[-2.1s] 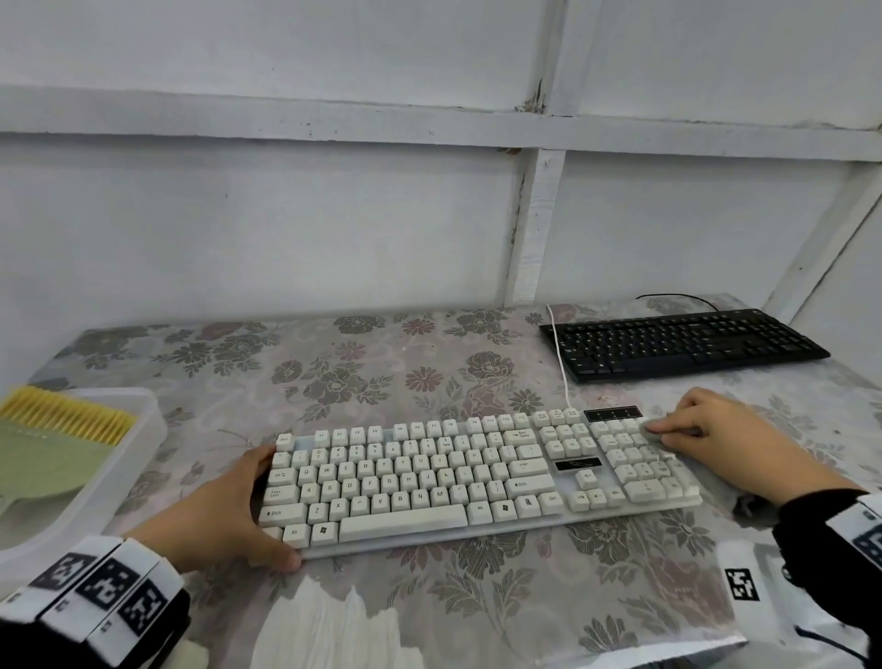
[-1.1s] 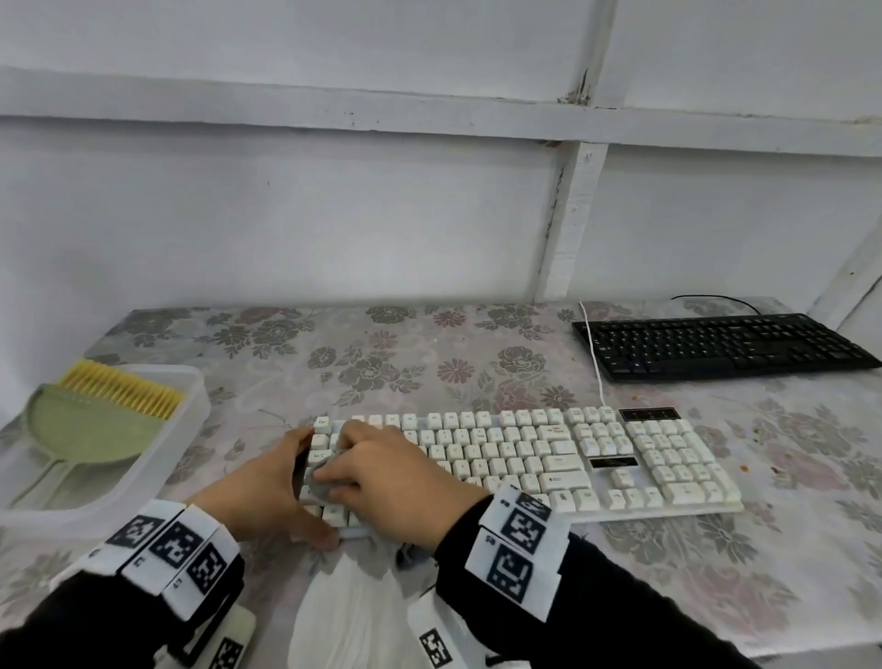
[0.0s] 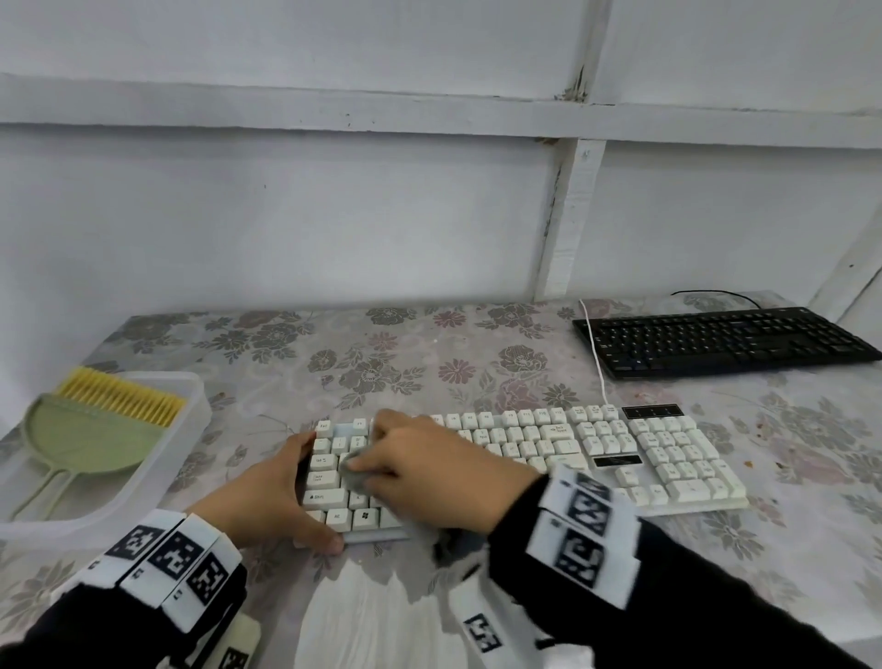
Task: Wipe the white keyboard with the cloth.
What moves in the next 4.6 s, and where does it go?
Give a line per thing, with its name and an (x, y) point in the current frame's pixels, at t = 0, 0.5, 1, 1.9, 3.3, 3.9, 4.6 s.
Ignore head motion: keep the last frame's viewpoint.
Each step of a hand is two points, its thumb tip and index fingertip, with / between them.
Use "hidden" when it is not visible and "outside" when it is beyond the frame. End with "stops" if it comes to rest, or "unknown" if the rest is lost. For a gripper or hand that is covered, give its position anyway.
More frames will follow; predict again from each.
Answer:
grey cloth: (393, 508) (390, 498) (537, 489) (533, 486) (636, 497) (673, 505) (701, 503)
right hand: (352, 474)/(367, 492) (389, 487)/(406, 505) (528, 477)/(516, 479) (519, 477)/(498, 466) (612, 471)/(595, 472) (639, 476)/(616, 467) (649, 467)/(633, 468)

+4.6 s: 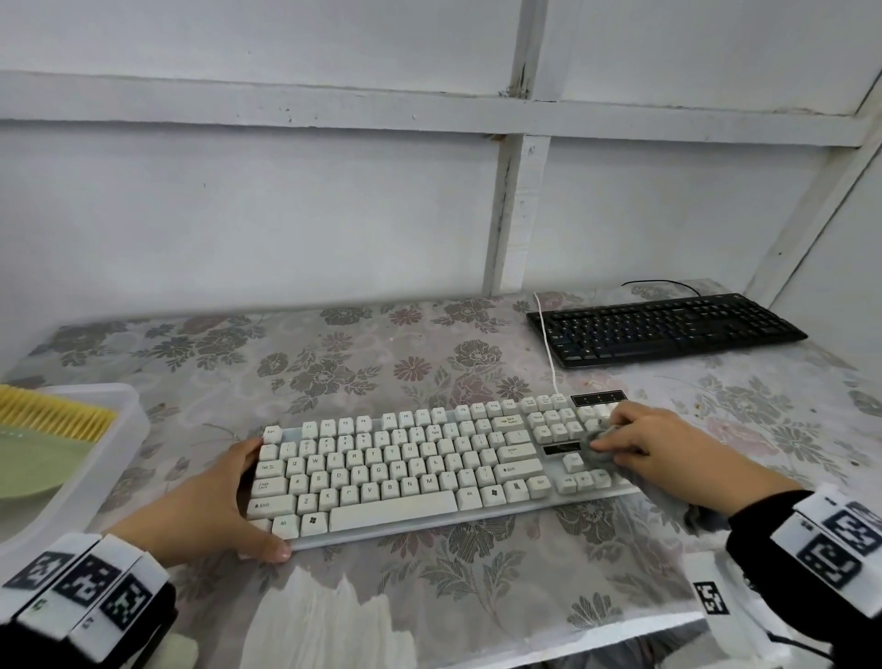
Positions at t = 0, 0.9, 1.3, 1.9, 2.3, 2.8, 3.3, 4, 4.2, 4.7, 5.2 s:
grey cloth: (641, 483) (709, 468) (667, 491) (667, 482) (525, 492) (268, 531) (434, 499) (296, 516) (351, 509) (479, 489) (525, 490)
left hand: (292, 566)/(276, 437) (289, 577)/(279, 439) (292, 567)/(277, 439) (293, 556)/(280, 435) (288, 567)/(280, 436) (268, 572)/(276, 439) (270, 575)/(273, 436) (267, 579)/(282, 443) (270, 577)/(279, 437) stops
right hand: (594, 451)/(580, 453) (683, 447)/(664, 443) (623, 461)/(603, 451) (641, 460)/(618, 446) (478, 458)/(453, 438) (274, 525)/(261, 528) (437, 501)/(429, 513) (318, 515)/(298, 529) (368, 507)/(352, 526) (476, 476)/(478, 487) (514, 493)/(503, 493)

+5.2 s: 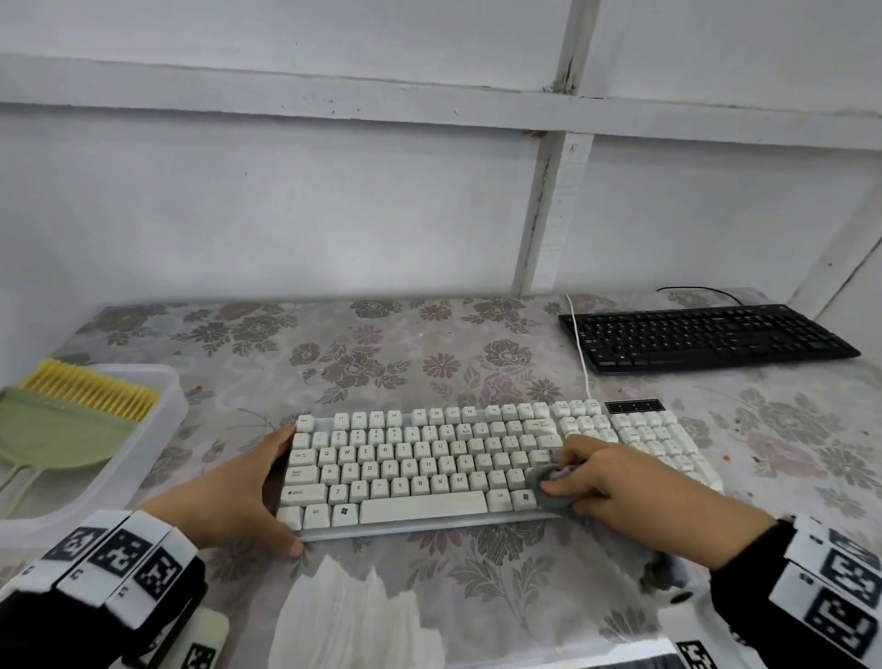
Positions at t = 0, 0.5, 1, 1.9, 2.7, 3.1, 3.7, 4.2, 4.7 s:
grey cloth: (558, 497) (504, 500) (583, 496) (708, 526) (710, 525) (744, 529) (738, 516) (758, 539) (712, 444)
right hand: (546, 499)/(535, 497) (504, 505)/(479, 498) (579, 496)/(560, 497) (649, 490)/(635, 496) (660, 487)/(637, 481) (699, 503)/(670, 485) (696, 501)/(673, 488) (713, 518)/(710, 527) (691, 405)/(666, 389)

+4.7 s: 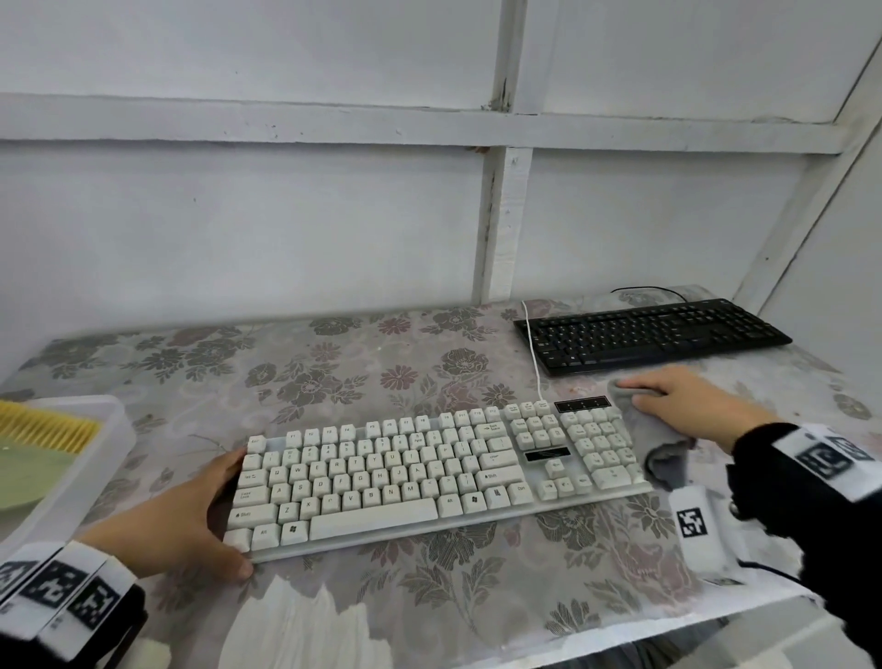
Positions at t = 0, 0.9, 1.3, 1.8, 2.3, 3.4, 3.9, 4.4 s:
grey cloth: (653, 435) (718, 478) (674, 459) (423, 458) (212, 498) (380, 532) (595, 518) (695, 522)
left hand: (252, 589)/(270, 447) (263, 590)/(268, 452) (262, 586)/(266, 451) (258, 581)/(270, 461) (251, 558)/(190, 462) (252, 591)/(259, 445) (256, 570)/(270, 439) (258, 562)/(271, 440)
right hand: (631, 399)/(609, 386) (681, 464)/(677, 467) (642, 436)/(653, 451) (374, 431)/(366, 429) (219, 490)/(231, 488) (439, 589)/(392, 595) (603, 520)/(564, 522) (642, 473)/(627, 462)

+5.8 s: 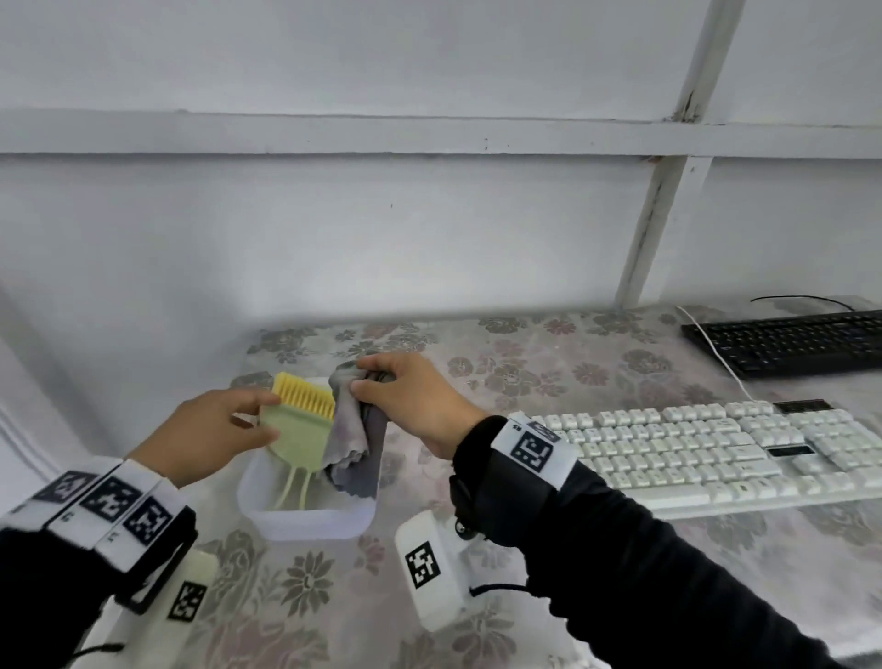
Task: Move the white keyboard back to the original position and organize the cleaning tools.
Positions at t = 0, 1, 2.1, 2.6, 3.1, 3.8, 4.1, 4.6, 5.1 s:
white keyboard: (696, 459) (696, 459) (696, 459) (696, 459) (695, 462) (653, 450) (608, 432) (578, 394) (563, 370)
grey cloth: (354, 432) (335, 471) (335, 481) stops
green dustpan with yellow brush: (299, 425) (297, 389) (306, 422) stops
translucent plastic tub: (311, 483) (311, 483) (314, 468) (325, 457) stops
left hand: (280, 435)/(287, 401) (269, 370)/(276, 339) (308, 511)/(298, 383) (465, 432)/(405, 348) (611, 534)/(544, 439) (542, 521)/(501, 438) (493, 498)/(449, 420) (470, 452)/(431, 388) (461, 419)/(435, 371)
right hand: (353, 384)/(359, 360) (347, 449)/(369, 432) (327, 504)/(390, 396) (663, 405)/(657, 402) outside/(862, 436) (838, 482)/(822, 424) (779, 455)/(762, 403) (722, 407)/(715, 362) (696, 381)/(696, 350)

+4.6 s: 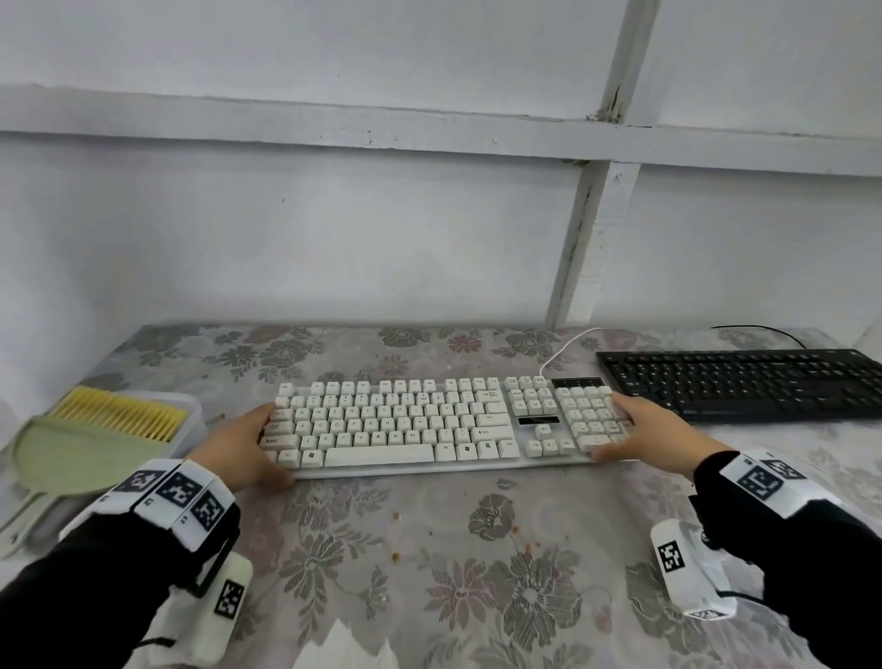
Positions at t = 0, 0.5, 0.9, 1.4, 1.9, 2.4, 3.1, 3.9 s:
white keyboard: (448, 425) (446, 394) (446, 388) stops
translucent plastic tub: (96, 483) (96, 483) (96, 483) (96, 483) (96, 483) (91, 488) (176, 409) (216, 373)
left hand: (290, 487)/(277, 407) (304, 444)/(296, 387) (308, 429)/(292, 380) (320, 414)/(294, 372) (161, 505)/(158, 421) outside (110, 465)/(121, 376) (174, 411)/(168, 343)
right hand: (589, 458)/(603, 402) (576, 423)/(592, 385) (574, 416)/(589, 385) (552, 423)/(578, 379) (317, 506)/(365, 421) (25, 575)/(138, 451) (127, 445)/(199, 384) (200, 390)/(240, 355)

